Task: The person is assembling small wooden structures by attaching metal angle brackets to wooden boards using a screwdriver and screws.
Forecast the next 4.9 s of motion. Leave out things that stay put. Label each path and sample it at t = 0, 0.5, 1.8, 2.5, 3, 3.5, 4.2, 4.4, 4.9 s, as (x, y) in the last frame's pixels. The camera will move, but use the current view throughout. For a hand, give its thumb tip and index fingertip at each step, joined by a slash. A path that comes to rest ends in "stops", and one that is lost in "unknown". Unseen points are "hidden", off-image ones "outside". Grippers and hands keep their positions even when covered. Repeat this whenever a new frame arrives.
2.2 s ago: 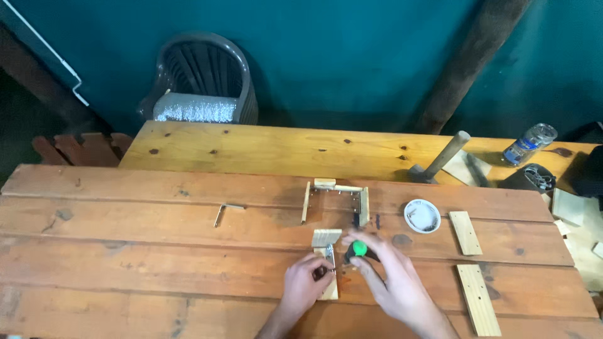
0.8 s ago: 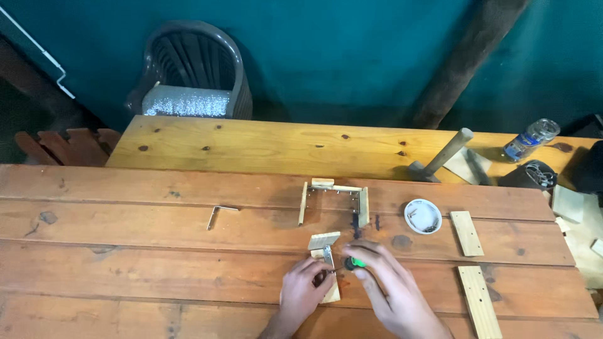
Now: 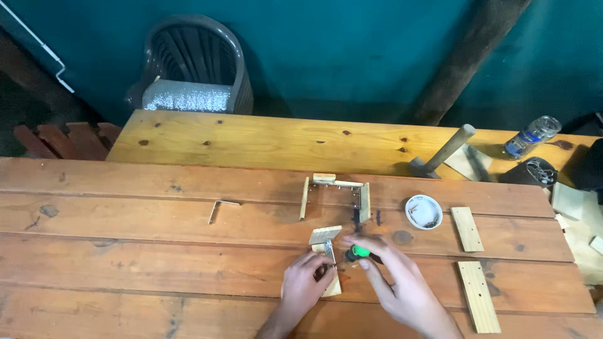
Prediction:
green and black screwdriver: (351, 255) (349, 260) (345, 274) (360, 261) (455, 276) (413, 273) (410, 277) (409, 279) (406, 283)
left hand: (332, 267)/(331, 267) (331, 268)/(331, 266) (331, 270)/(333, 267) (332, 271)/(333, 267) (329, 280)/(329, 278) (335, 282)/(311, 262) (323, 275)/(308, 257) (334, 279)/(311, 251) (298, 265)/(296, 248)
right hand: (362, 261)/(348, 242) (360, 268)/(348, 252) (348, 282)/(342, 271) (350, 267)/(359, 249) (463, 290)/(480, 290) (417, 290)/(427, 282) (350, 259)/(347, 246) (366, 272)/(359, 256) (360, 275)/(352, 266)

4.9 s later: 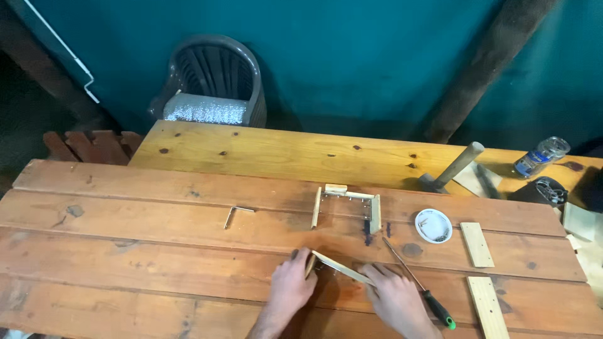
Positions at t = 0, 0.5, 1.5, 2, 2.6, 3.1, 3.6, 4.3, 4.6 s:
L-shaped wooden assembly: (332, 265) (269, 180) (271, 182) (302, 184) stops
metal angle bracket: (234, 209) (233, 211) (231, 216) (291, 278) (331, 311) (312, 298) (345, 287) (354, 267) (355, 269)
long wooden board: (488, 309) (488, 309) (488, 309) (488, 309) (488, 309) (459, 300) (388, 321) (357, 288) (354, 291)
left hand: (309, 274)/(308, 258) (256, 195)/(251, 184) (221, 217)/(228, 213) (291, 268)/(291, 269) (325, 296)/(326, 295) (301, 287)/(301, 286) (334, 279)/(333, 277) (346, 256)/(346, 257) (347, 256)/(345, 256)
right hand: (371, 286)/(363, 277) (308, 187)/(300, 184) (296, 188)/(293, 175) (372, 286)/(367, 285) (447, 312)/(444, 306) (456, 324)/(474, 291) outside/(396, 321) (353, 311)/(362, 296) (353, 303)/(359, 290)

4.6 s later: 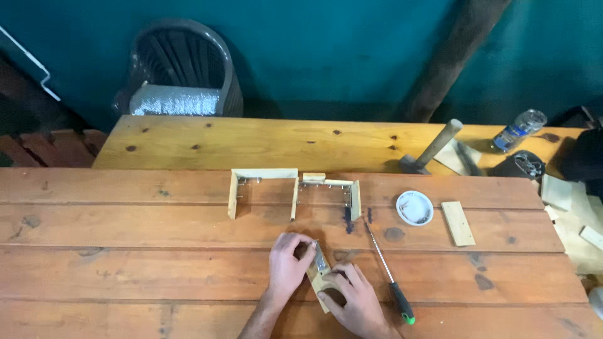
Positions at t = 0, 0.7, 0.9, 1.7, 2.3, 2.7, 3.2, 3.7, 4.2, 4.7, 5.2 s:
metal angle bracket: (319, 258) (317, 253) (319, 255) (315, 257) (303, 260) (287, 260) (290, 258) (289, 259) (304, 258) (314, 249) (315, 256)
long wooden board: (322, 280) (323, 282) (323, 281) (327, 282) (327, 282) (334, 284) (343, 286) (342, 286) (340, 286) (344, 309) (344, 309)
short wooden board: (458, 223) (458, 223) (458, 223) (455, 217) (349, 258) (309, 261) (304, 257) (298, 252) stops
left hand: (312, 245)/(310, 245) (309, 245)/(308, 244) (312, 248)/(310, 245) (308, 244)/(307, 245) (294, 246)/(293, 245) (280, 247)/(279, 250) (282, 245)/(281, 250) (280, 246)/(279, 250) (297, 246)/(294, 247) (317, 259)/(317, 263) (306, 260)/(312, 252)
right hand: (320, 293)/(325, 279) (312, 300)/(320, 269) (319, 290)/(322, 268) (448, 231)/(473, 217) (351, 287)/(360, 267) (312, 283)/(323, 271) (353, 310)/(354, 291) (308, 271)/(319, 263) (335, 306)/(337, 266) (323, 274)/(321, 269) (324, 267)/(322, 267)

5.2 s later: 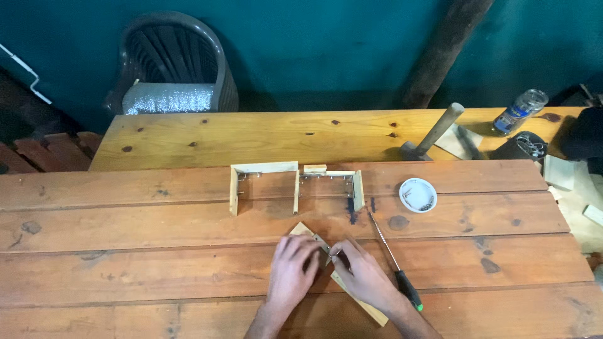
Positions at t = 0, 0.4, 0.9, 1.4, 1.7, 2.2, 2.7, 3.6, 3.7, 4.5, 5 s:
metal angle bracket: (325, 248) (329, 250) (329, 249) (327, 249) (326, 248) (325, 249) (329, 251) (339, 248) (335, 251) (319, 274) (327, 278)
long wooden board: (361, 300) (357, 287) (356, 278) (336, 263) (334, 261) (344, 276) (351, 283) (363, 282) (361, 287) (370, 267) (367, 275)
short wooden board: (305, 235) (307, 238) (307, 238) (303, 240) (302, 240) (303, 246) (302, 242) (312, 246) (303, 240) stops
left hand: (317, 252)/(322, 243) (319, 259)/(325, 248) (318, 261)/(325, 249) (315, 262)/(323, 250) (313, 262)/(322, 252) (303, 245)/(296, 233) (315, 251)/(314, 243) (316, 250)/(321, 241) (333, 254)/(328, 243) (319, 255)/(316, 258) (330, 260)/(321, 263)
right hand: (334, 258)/(333, 258) (348, 293)/(368, 274) (366, 301)/(363, 268) (324, 281)/(339, 246) (320, 274)/(333, 251) (325, 286)/(339, 264) (333, 287)/(342, 265) (343, 284)/(354, 265) (339, 289)/(349, 268) (367, 288)/(395, 259) (363, 295)/(372, 273)

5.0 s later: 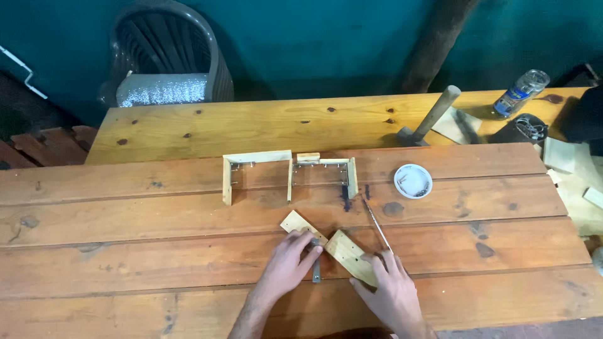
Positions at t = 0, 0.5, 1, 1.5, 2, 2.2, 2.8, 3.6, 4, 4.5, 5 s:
metal angle bracket: (317, 265) (320, 255) (342, 246) (342, 242) (342, 244) (340, 244) (341, 244) (345, 241) stops
long wooden board: (356, 261) (351, 262) (346, 269) (344, 270) (340, 273) (337, 273) (340, 277) (342, 273) stops
left hand: (320, 247)/(312, 250) (316, 239)/(315, 239) (341, 232)/(333, 234) (332, 257)/(333, 255) (323, 256)/(325, 237) (323, 256)/(323, 237) (315, 256)/(337, 239) (343, 255)/(343, 234) (337, 254)/(343, 237) (347, 253)/(343, 233) (348, 257)/(343, 236)
right hand: (355, 281)/(364, 260) (345, 286)/(359, 263) (337, 285)/(346, 257) (351, 267)/(349, 263) (346, 262)/(346, 261) (345, 262)/(342, 262) (347, 261)/(344, 252) (353, 258)/(352, 252) (361, 252)/(357, 248) (404, 184)/(401, 184) (405, 179)/(404, 169)

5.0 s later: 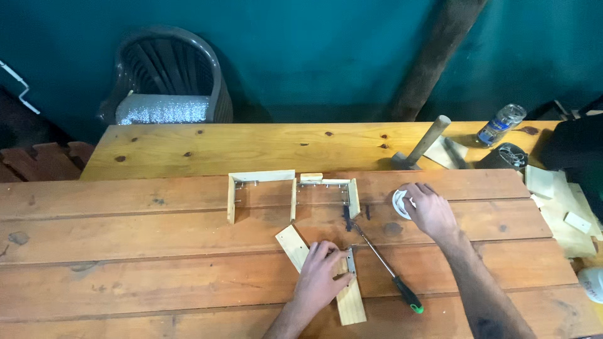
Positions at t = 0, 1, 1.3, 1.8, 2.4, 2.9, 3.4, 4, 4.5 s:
left hand: (353, 275)/(347, 254) (348, 274)/(346, 254) (352, 271)/(346, 255) (344, 260)/(347, 253) (348, 257)/(343, 253) (345, 256)/(343, 251) (334, 250)/(331, 247) (343, 279)/(339, 273) (335, 273)/(335, 273)
right hand: (404, 200)/(404, 191) (351, 259)/(351, 259) (352, 267)/(348, 259) (353, 275)/(347, 260) (355, 272)/(346, 255) (355, 269)/(350, 258) (356, 273)/(353, 264) stops

